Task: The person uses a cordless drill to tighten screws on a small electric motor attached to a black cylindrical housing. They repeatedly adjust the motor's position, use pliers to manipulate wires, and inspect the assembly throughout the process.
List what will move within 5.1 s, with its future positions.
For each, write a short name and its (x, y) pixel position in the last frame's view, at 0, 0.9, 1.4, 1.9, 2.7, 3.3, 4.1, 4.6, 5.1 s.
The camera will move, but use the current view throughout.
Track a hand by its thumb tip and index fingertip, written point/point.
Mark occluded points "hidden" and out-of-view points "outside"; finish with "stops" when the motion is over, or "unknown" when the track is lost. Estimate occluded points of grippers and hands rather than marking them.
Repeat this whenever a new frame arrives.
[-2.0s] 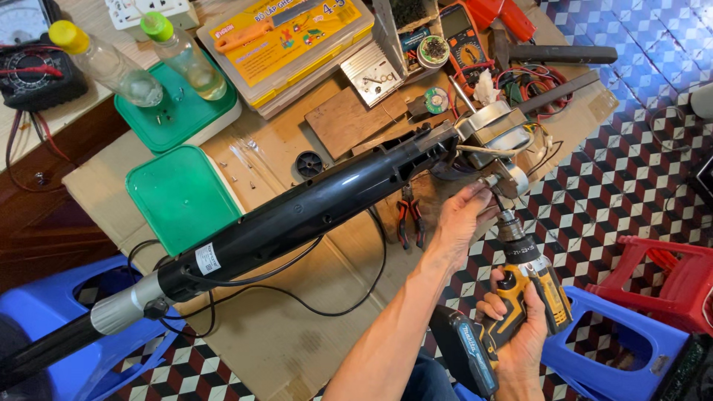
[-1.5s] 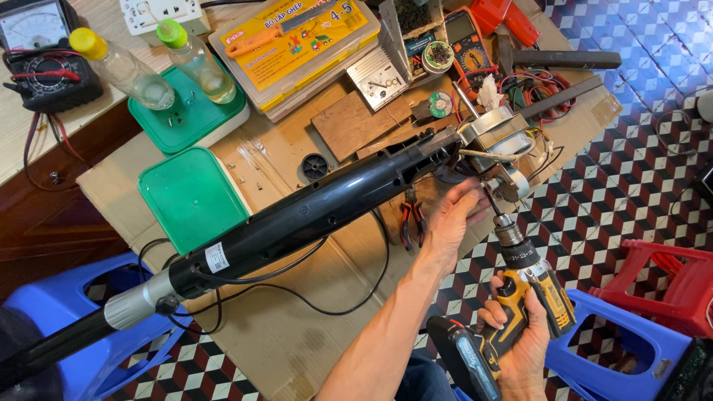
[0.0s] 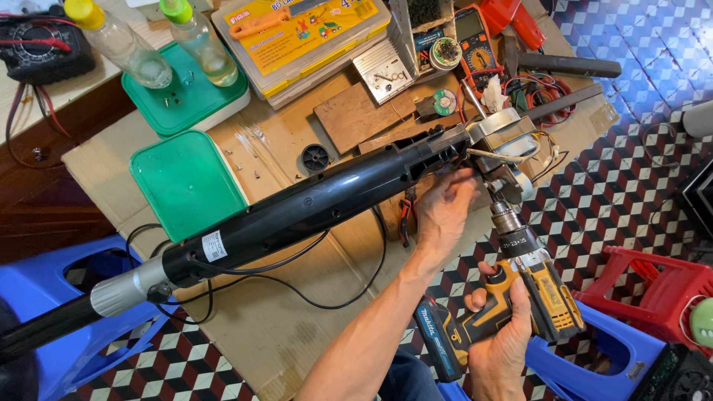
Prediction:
yellow and black cordless drill: (521, 292) (530, 289) (529, 290) (504, 296) (512, 301) (515, 298) (512, 301) (509, 303) (497, 295)
left hand: (473, 185)/(473, 172) (488, 187)/(482, 175) (488, 191)/(489, 180) (413, 109)/(410, 107) (452, 143)/(460, 141) (450, 145)/(464, 141) (458, 152)/(458, 153) (449, 155)/(457, 154) (442, 146)/(447, 146)
right hand: (522, 283)/(505, 268) (523, 275)/(517, 260) (509, 275)/(518, 262) (488, 282)/(493, 269) (503, 286)/(497, 272) (502, 284)/(497, 272) (489, 278)/(488, 271) (494, 286)/(482, 279) (490, 285)/(480, 271)

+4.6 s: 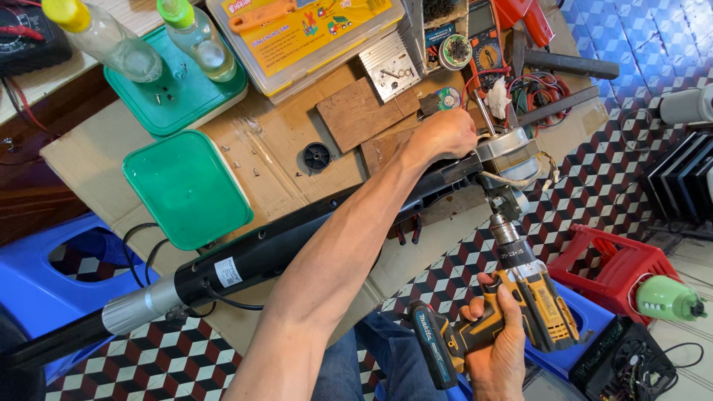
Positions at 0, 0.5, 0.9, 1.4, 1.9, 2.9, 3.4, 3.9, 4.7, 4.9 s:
yellow and black cordless drill: (517, 304) (507, 294) (507, 289) (516, 286) (583, 278) outside (639, 58) (563, 46) (590, 62) (590, 62)
small silver electric motor: (508, 159) (508, 159) (508, 159) (508, 159) (508, 159) (532, 156) (493, 148) (486, 158) (489, 147) (478, 147)
left hand: (458, 142)/(466, 140) (455, 135)/(458, 134) (452, 134)/(457, 132) (468, 120)/(458, 132) (485, 200)/(527, 127) (558, 186)/(491, 171) (519, 179)/(456, 173) (509, 179)/(464, 180) (515, 171)/(460, 164) (509, 171)/(460, 166)
right hand: (504, 287)/(489, 277) (498, 285)/(487, 268) (496, 283)/(482, 269) (500, 281)/(486, 264) (549, 269)/(535, 252) (693, 180)/(676, 161) (609, 72)/(583, 74) (541, 51)/(522, 54) (513, 145)/(473, 123) (490, 142)/(460, 127)

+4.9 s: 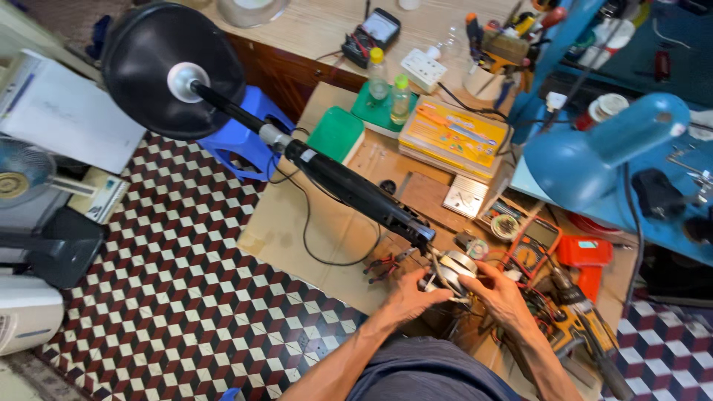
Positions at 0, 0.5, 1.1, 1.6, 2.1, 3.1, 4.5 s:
yellow and black cordless drill: (577, 323) (577, 323) (577, 323) (577, 323) (577, 323) (577, 323) (496, 397)
left hand: (448, 294)/(438, 271) (456, 274)/(440, 264) (471, 263)/(451, 266) (466, 251)/(441, 261) (420, 279)/(418, 274) (415, 283)/(422, 280) (437, 286)/(440, 276)
right hand: (463, 278)/(466, 264) (475, 262)/(464, 271) (485, 259)/(473, 274) (448, 290)/(469, 240) (448, 292)/(464, 245) (589, 352)/(582, 360) outside/(499, 392)

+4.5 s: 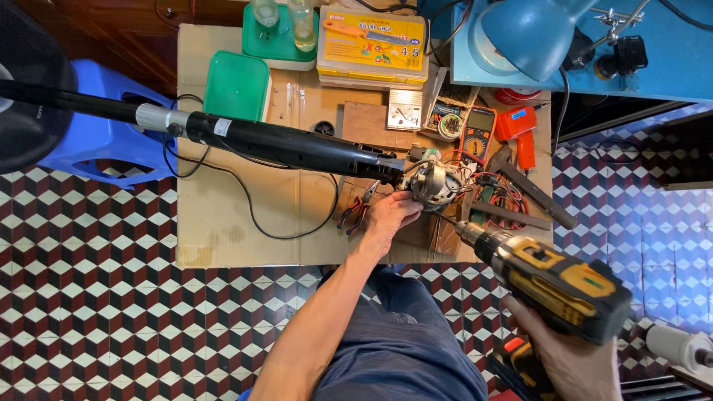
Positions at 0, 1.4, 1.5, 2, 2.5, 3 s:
yellow and black cordless drill: (540, 292) (462, 256) (459, 257) (456, 257) (453, 252) (461, 225)
small silver electric motor: (431, 184) (451, 200) (451, 201) (453, 206) stops
left hand: (418, 205)/(414, 194) (420, 202)/(430, 213) stops
right hand: (515, 306)/(530, 282) (438, 271)/(460, 265) (436, 270)/(460, 266) (432, 269)/(454, 262) (431, 264)/(453, 259) (437, 248)/(459, 236)

